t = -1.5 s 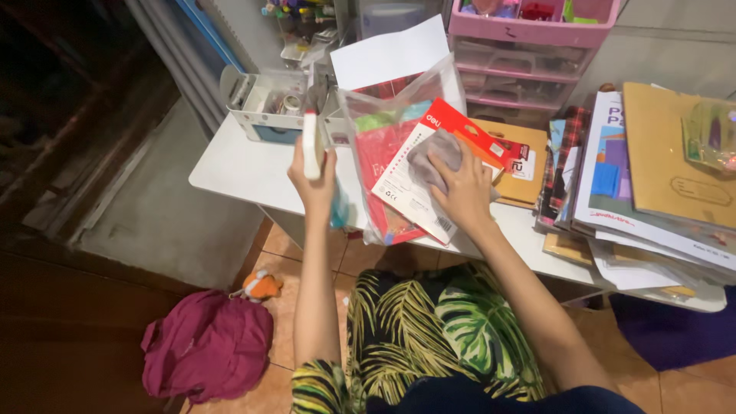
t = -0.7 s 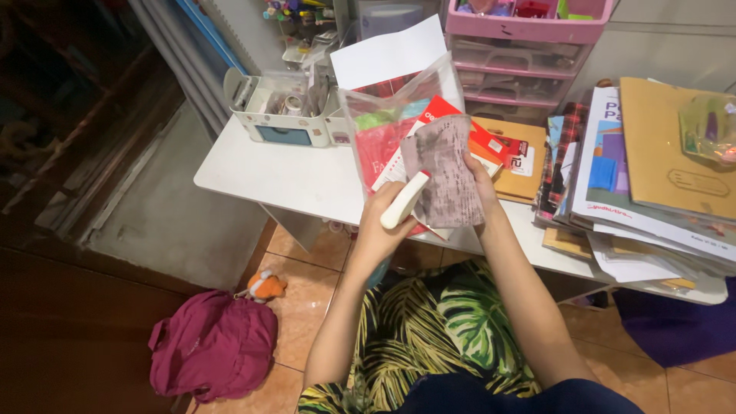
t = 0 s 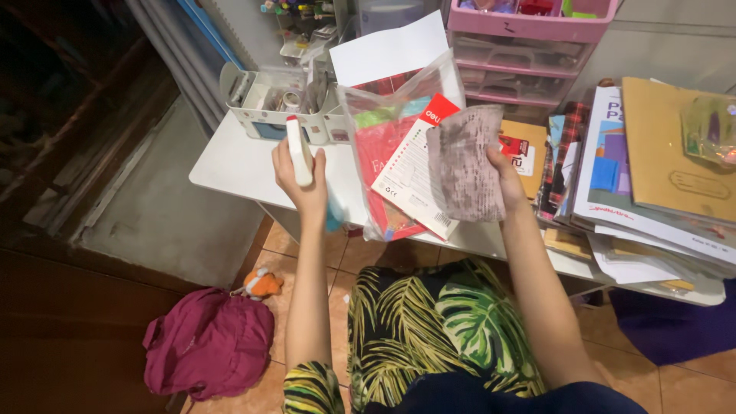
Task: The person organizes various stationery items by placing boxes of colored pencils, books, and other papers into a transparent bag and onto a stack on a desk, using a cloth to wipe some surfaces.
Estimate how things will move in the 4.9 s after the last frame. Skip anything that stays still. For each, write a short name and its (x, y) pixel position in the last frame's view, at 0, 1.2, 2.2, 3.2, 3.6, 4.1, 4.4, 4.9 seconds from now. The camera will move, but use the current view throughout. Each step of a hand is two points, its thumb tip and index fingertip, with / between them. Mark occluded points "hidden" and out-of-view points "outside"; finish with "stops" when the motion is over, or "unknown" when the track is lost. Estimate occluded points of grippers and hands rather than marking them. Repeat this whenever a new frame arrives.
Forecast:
spray bottle with blue liquid: (316, 186) (311, 170) stops
grey-pink cloth: (469, 163) (440, 183) (470, 166) (426, 151) (424, 154) (459, 159) (513, 126) (452, 157)
Deli colored pencil box: (430, 169) (441, 166) (437, 174) (451, 171) (453, 179) (457, 179) (451, 173) (434, 151)
left hand: (323, 152)/(298, 137) (403, 177)/(404, 182) (396, 183)/(402, 177) (396, 183)/(404, 181) (419, 192)/(410, 180) (415, 187)/(407, 177) (412, 187)/(405, 177) (418, 211)/(420, 199)
right hand: (490, 149)/(467, 143) (438, 212)/(433, 176) (457, 191)/(458, 161) (423, 184)/(410, 152) (421, 187)/(416, 150) (456, 184)/(454, 154) (485, 145)/(505, 117) (449, 190)/(438, 162)

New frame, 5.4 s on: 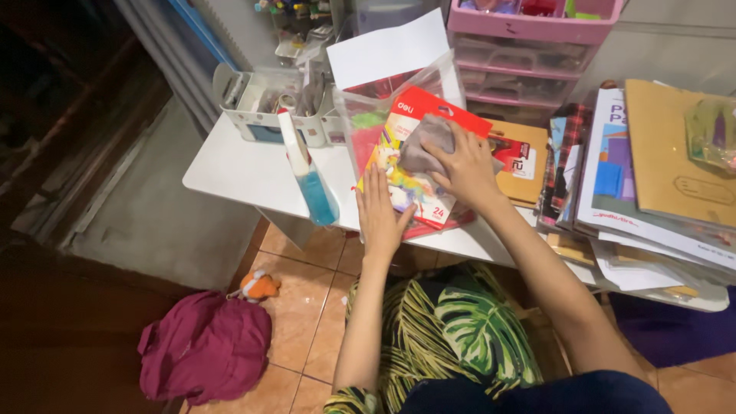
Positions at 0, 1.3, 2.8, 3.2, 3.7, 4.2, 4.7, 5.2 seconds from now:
grey-pink cloth: (437, 147) (387, 166) (399, 212) (380, 176) (413, 152) (412, 185) (470, 174) (546, 184)
left hand: (415, 207)/(378, 170) (423, 221)/(358, 178) (402, 217)/(345, 181) (408, 213)/(340, 179) (408, 209)/(369, 172) (410, 209)/(370, 170) (409, 209)/(369, 173) (416, 216)/(373, 181)
right hand: (435, 177)/(426, 144) (412, 191)/(392, 161) (434, 237)/(408, 209) (396, 193)/(384, 163) (427, 178)/(413, 146) (427, 207)/(414, 180) (464, 187)/(476, 158) (463, 163)/(481, 126)

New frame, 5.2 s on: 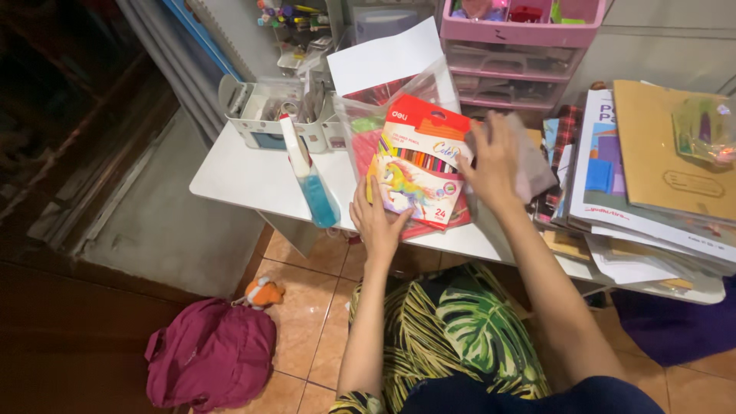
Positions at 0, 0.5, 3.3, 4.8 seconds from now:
grey-pink cloth: (523, 161) (481, 223) stops
Deli colored pencil box: (420, 161) (425, 165) (458, 62) (419, 136)
transparent bag of books and papers: (396, 129) (396, 129) (417, 165) (415, 181)
left hand: (413, 210)/(370, 177) (390, 193)/(346, 174) (396, 185)/(401, 173) (367, 183)/(371, 182)
right hand: (457, 158)/(473, 122) (444, 163)/(459, 114) (535, 35)/(597, 4) (480, 89)/(480, 33)

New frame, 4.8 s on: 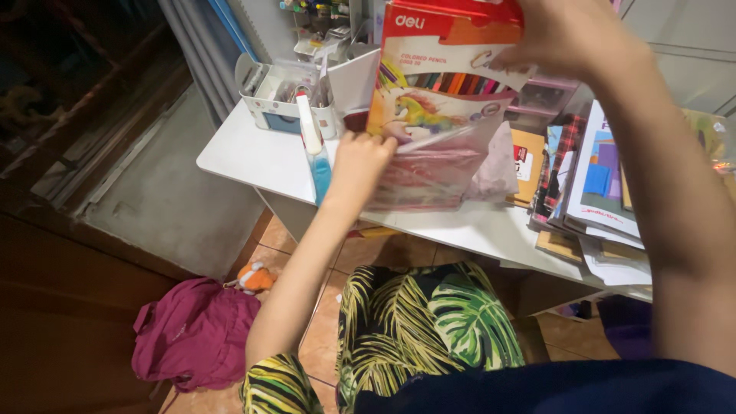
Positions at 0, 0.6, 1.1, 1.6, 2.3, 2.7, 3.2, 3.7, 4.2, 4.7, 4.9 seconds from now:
Deli colored pencil box: (445, 75) (422, 83) (405, 161) (406, 170) (406, 170) hidden hidden hidden hidden hidden hidden
red Faber-Castell watercolour pencil box: hidden hidden hidden (394, 143) (384, 159) (409, 113) (507, 31) (482, 96) (468, 124) (446, 185) (439, 182)
transparent bag of books and papers: (425, 155) (413, 152) (402, 147) (404, 145) (407, 143) (409, 148) (411, 144) (417, 119) (414, 98) stops
left hand: (380, 151)/(384, 150) (362, 134)/(371, 128) (365, 139)/(371, 134) (382, 168)/(385, 155) (381, 187)/(387, 174) (382, 177)/(386, 166) (388, 159)/(388, 124) (392, 136)/(389, 94) (386, 152)/(391, 146) (382, 182)/(390, 174) (379, 185)/(379, 176)
right hand: (500, 64)/(505, 9) (468, 58)/(447, 17) (429, 129)/(415, 127) (423, 140)/(405, 133) (413, 147)/(411, 144) (438, 95)/(436, 75) outside (523, 126)/(523, 120) (503, 143)/(510, 133) (501, 136)/(476, 125) (493, 165)/(483, 142)

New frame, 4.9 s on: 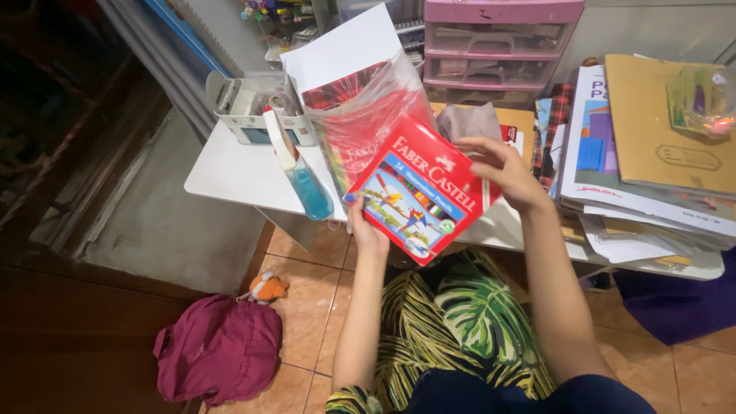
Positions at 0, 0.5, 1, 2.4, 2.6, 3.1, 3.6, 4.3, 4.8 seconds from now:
red Faber-Castell watercolour pencil box: (421, 189) (415, 178) (410, 169) (434, 146) (444, 140) (451, 138) (439, 138) (431, 137) (430, 126)
left hand: (361, 198)/(361, 188) (349, 203)/(353, 190) (360, 204)/(369, 192) (426, 200)/(418, 191) (438, 195)/(431, 186) (448, 187)/(441, 181) (424, 184)/(422, 180) (419, 182)/(404, 179) (395, 184)/(384, 179)
right hand: (470, 168)/(457, 143) (455, 158)/(462, 123) (449, 131)/(448, 113) (469, 146)/(461, 140) (473, 144)/(466, 140) (476, 145)/(469, 144) (475, 143)/(465, 139) (484, 142)/(476, 134) (488, 143)/(491, 130)

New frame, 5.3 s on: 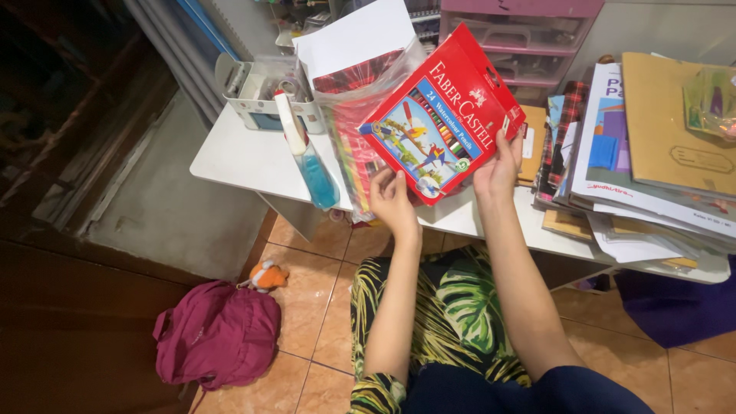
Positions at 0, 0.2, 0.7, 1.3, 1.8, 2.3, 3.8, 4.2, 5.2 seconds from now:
red Faber-Castell watercolour pencil box: (443, 115) (444, 115) (440, 122) (441, 121) (455, 131) (460, 156) (453, 125) stops
left hand: (400, 174)/(390, 169) (400, 175)/(391, 172) (403, 177)/(395, 177) (426, 171)/(409, 166) (455, 180)/(433, 159) (433, 175)/(436, 154) (433, 134)/(434, 110) (434, 131)/(433, 112) (435, 130)/(431, 119)
right hand: (502, 132)/(516, 118) (502, 131)/(516, 114) (497, 133)/(502, 117) (490, 130)/(482, 126) (483, 133)/(472, 134) (477, 131)/(463, 129) (453, 136)/(457, 130) stops

